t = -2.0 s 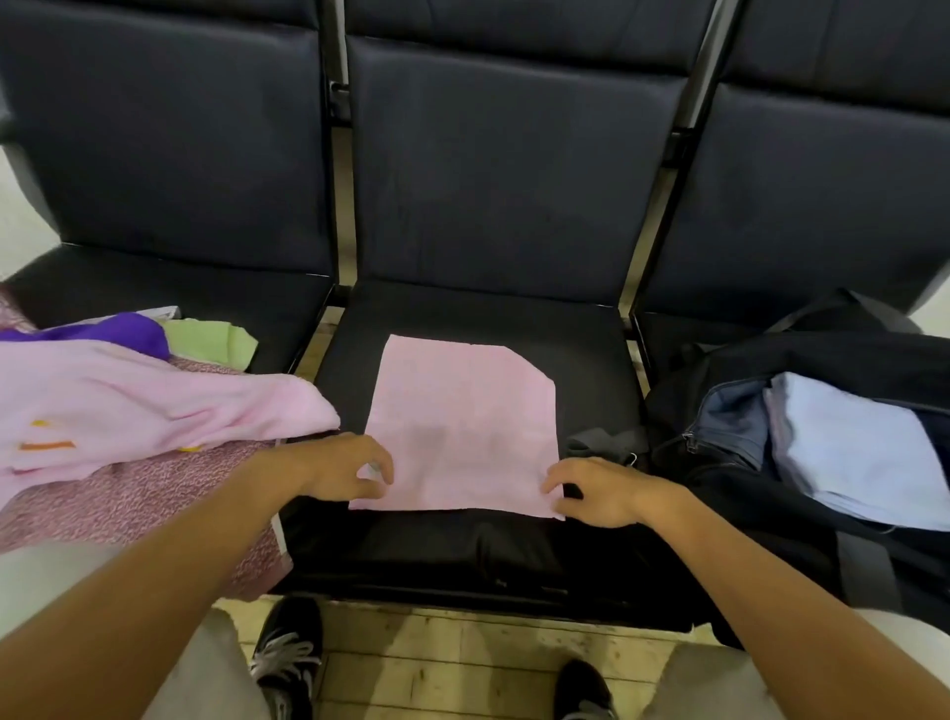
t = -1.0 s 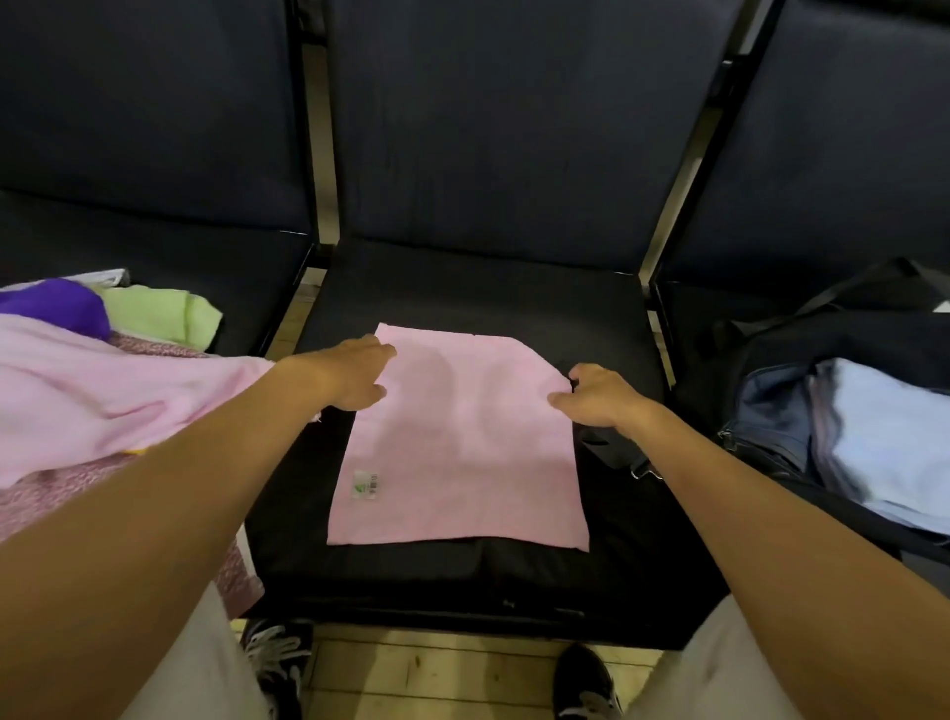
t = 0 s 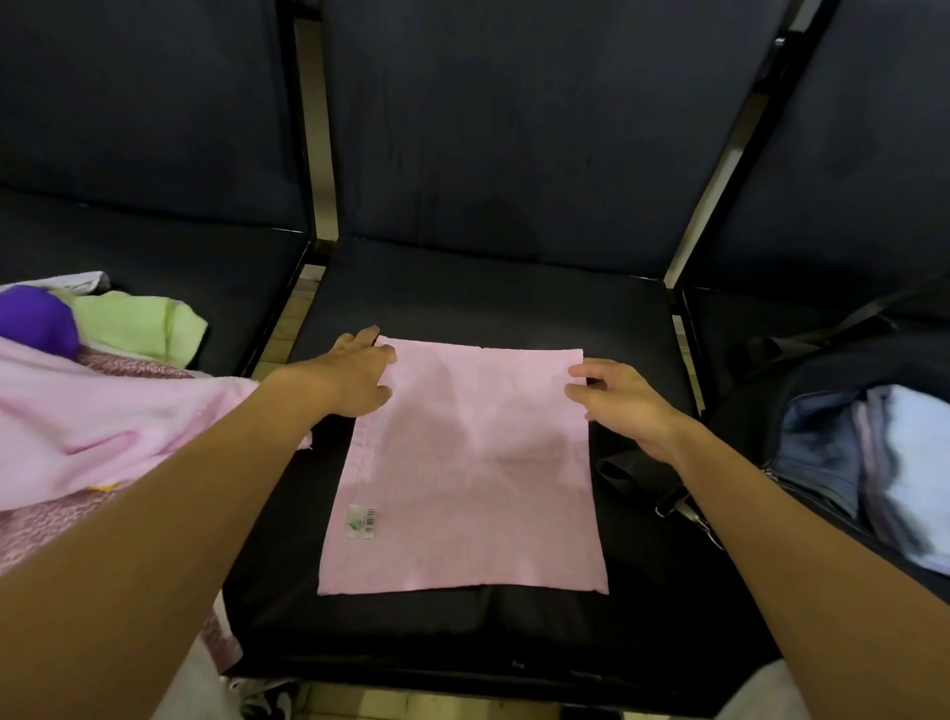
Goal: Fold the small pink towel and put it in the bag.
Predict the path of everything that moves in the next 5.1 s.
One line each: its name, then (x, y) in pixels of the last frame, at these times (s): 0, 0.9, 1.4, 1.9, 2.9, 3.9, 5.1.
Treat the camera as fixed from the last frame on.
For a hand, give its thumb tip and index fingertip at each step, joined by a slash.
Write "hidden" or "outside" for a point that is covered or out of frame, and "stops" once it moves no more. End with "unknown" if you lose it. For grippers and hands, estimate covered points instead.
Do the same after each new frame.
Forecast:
small pink towel: (468, 466) (468, 467) (464, 429) (460, 466) (460, 468) (456, 481) (457, 483)
left hand: (390, 384)/(397, 348) (381, 363)/(399, 352) (381, 324)/(377, 316) (351, 406)/(355, 400) (358, 513)/(355, 504) (376, 542)/(367, 520) (400, 545)/(421, 542)
right hand: (568, 386)/(568, 364) (565, 375)/(560, 366) (576, 356)/(577, 346) (578, 444)/(582, 442) (578, 528)/(564, 512) (567, 526)/(565, 522) (569, 536)/(548, 537)

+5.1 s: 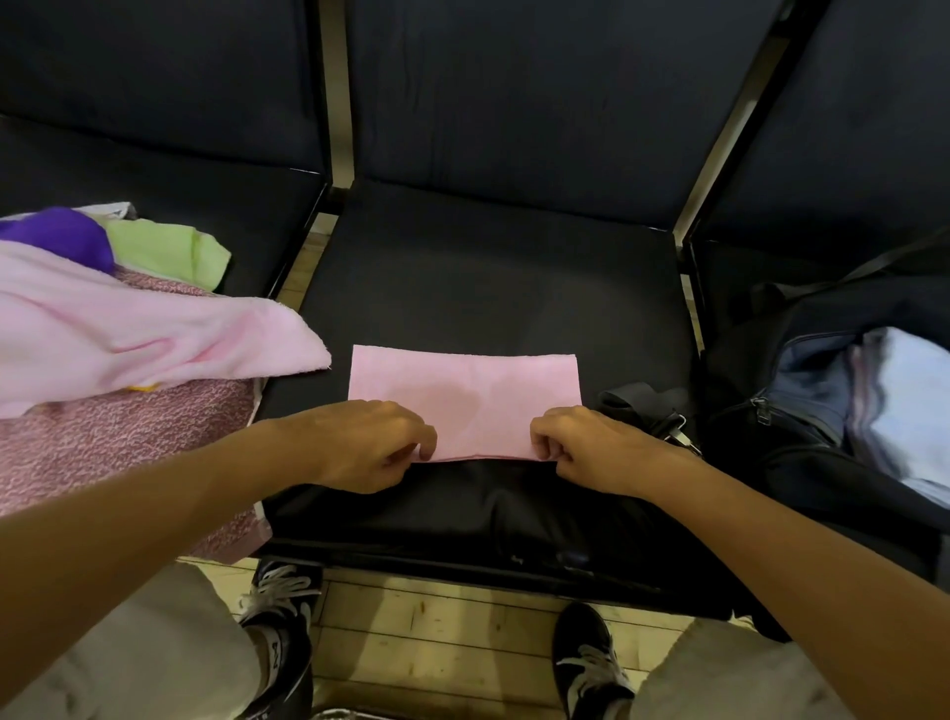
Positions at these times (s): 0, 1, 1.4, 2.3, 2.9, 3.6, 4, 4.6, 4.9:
small pink towel: (466, 404) (478, 408) (479, 405) (475, 410) (478, 408) (490, 403) (507, 376) (515, 328) (510, 326)
left hand: (412, 455)/(431, 456) (464, 426)/(475, 365) (486, 440)/(500, 373) (409, 368)/(399, 336) (395, 379)/(415, 338) (415, 401)/(425, 310) (505, 399)/(516, 295) (533, 323)/(529, 221) (508, 291)/(500, 200)
right hand: (569, 458)/(549, 458) (505, 427)/(493, 378) (495, 436)/(500, 375) (560, 409)/(572, 380) (567, 386)/(574, 390) (566, 398)/(563, 338) (514, 385)/(517, 304) (505, 353)/(509, 276) (522, 319)/(511, 260)

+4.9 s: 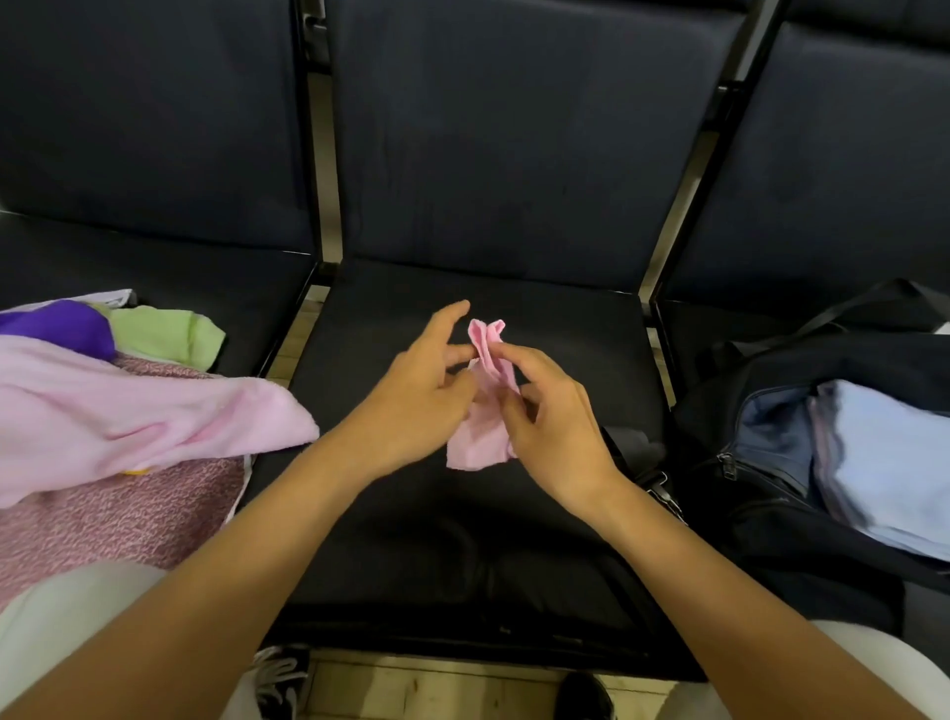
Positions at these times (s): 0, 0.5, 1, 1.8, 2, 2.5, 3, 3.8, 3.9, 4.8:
small pink towel: (484, 401) (459, 421) (439, 416) (444, 381) (457, 370) (479, 385) (475, 379) (720, 448) (788, 461) outside
left hand: (480, 370)/(469, 290) (447, 367)/(451, 358) (454, 376)/(453, 366) (421, 317)/(411, 306) (420, 302)/(408, 281) (463, 326)/(463, 339) (440, 330)/(431, 293) (617, 420)/(622, 328) (670, 431)/(677, 338) (902, 483)/(920, 406)
right hand: (496, 392)/(483, 340) (471, 404)/(460, 361) (471, 407)/(464, 388) (499, 392)/(503, 376) (515, 359)/(521, 328) (544, 338)/(541, 330) (524, 369)/(512, 365) (761, 393)/(719, 366) (812, 411)/(771, 379) outside

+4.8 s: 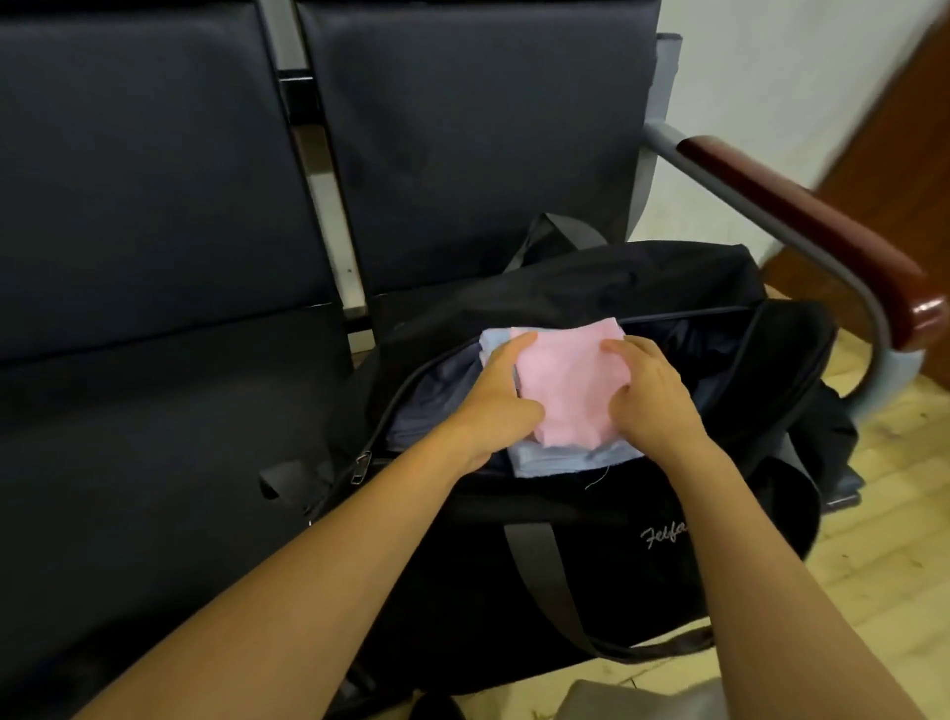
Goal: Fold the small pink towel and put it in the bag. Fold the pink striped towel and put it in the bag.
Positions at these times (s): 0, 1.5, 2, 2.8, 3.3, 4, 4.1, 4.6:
left hand: (530, 413)/(533, 332) (516, 372)/(519, 339) (376, 350)/(384, 364) outside outside outside outside outside
right hand: (638, 392)/(608, 339) (575, 368)/(568, 341) (394, 332)/(405, 355) outside outside outside outside (11, 370)/outside

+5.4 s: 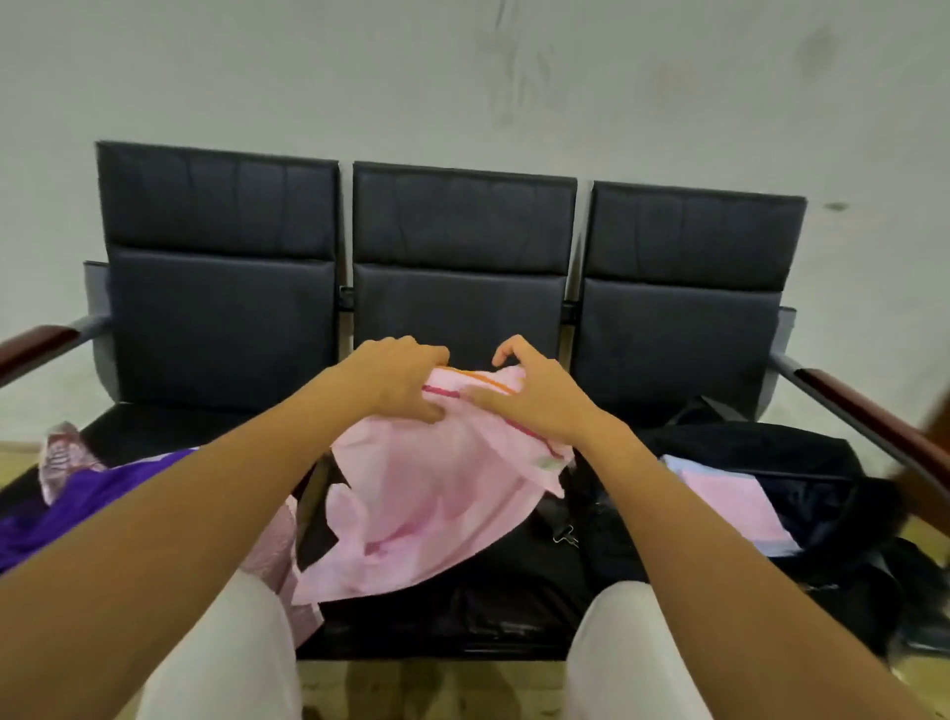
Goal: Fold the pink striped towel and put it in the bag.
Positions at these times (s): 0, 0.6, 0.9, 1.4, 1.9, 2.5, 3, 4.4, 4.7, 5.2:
pink striped towel: (430, 482) (529, 537) (471, 536) (474, 462) (418, 438) (446, 292) (451, 382) (419, 509) stops
left hand: (445, 411)/(439, 380) (464, 306)/(448, 303) (481, 267)/(424, 221) (323, 177)/(330, 195) (380, 307)/(356, 286) (362, 202)/(365, 208) (366, 396)/(359, 401) (386, 561)/(364, 533) (385, 564)/(374, 525) (374, 573)/(376, 543)
right hand: (467, 380)/(494, 371) (487, 326)/(567, 324) (516, 276)/(549, 264) (603, 254)/(576, 252) (563, 286)/(574, 314) (555, 222)/(544, 215) (507, 402)/(518, 399) (527, 524)/(518, 533) (528, 508)/(519, 522) (526, 520)/(514, 506)

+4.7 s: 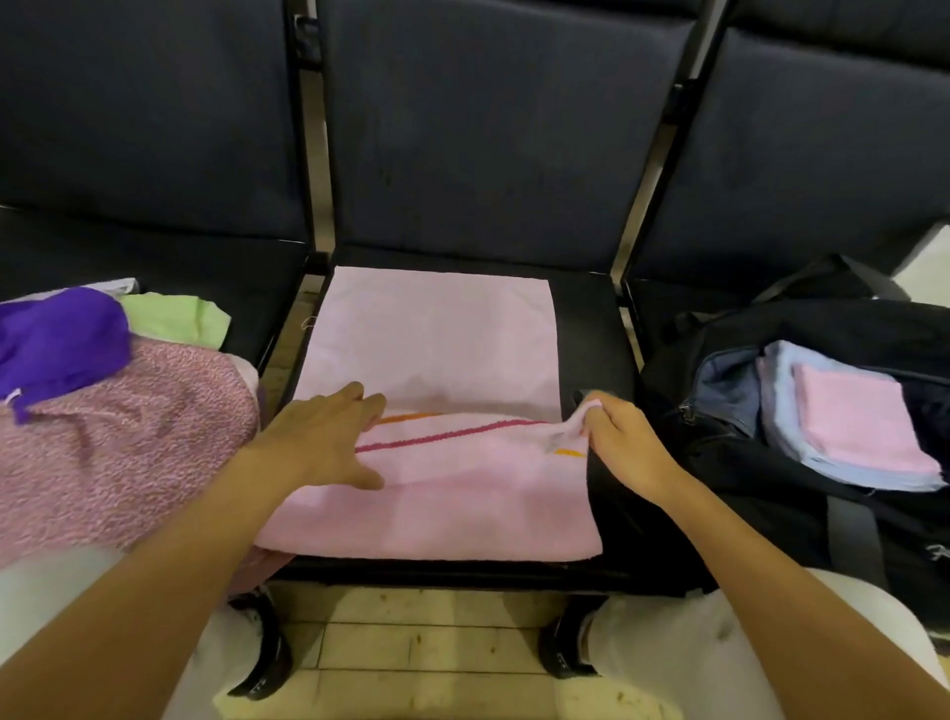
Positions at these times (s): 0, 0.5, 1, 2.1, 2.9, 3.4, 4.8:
pink striped towel: (438, 416) (440, 416) (436, 420) (439, 417) (437, 425) (444, 463) (438, 418)
left hand: (386, 478)/(369, 427) (371, 481)/(374, 438) (382, 493)/(378, 468) (352, 415)/(358, 410) (360, 439)/(359, 439) (355, 401)/(338, 426) (334, 321)/(327, 328)
right hand: (589, 413)/(578, 433) (581, 425)/(569, 408) (547, 453)/(561, 442) (554, 408)/(555, 387) (544, 447)/(547, 453) (572, 396)/(579, 423) (518, 338)/(528, 334)

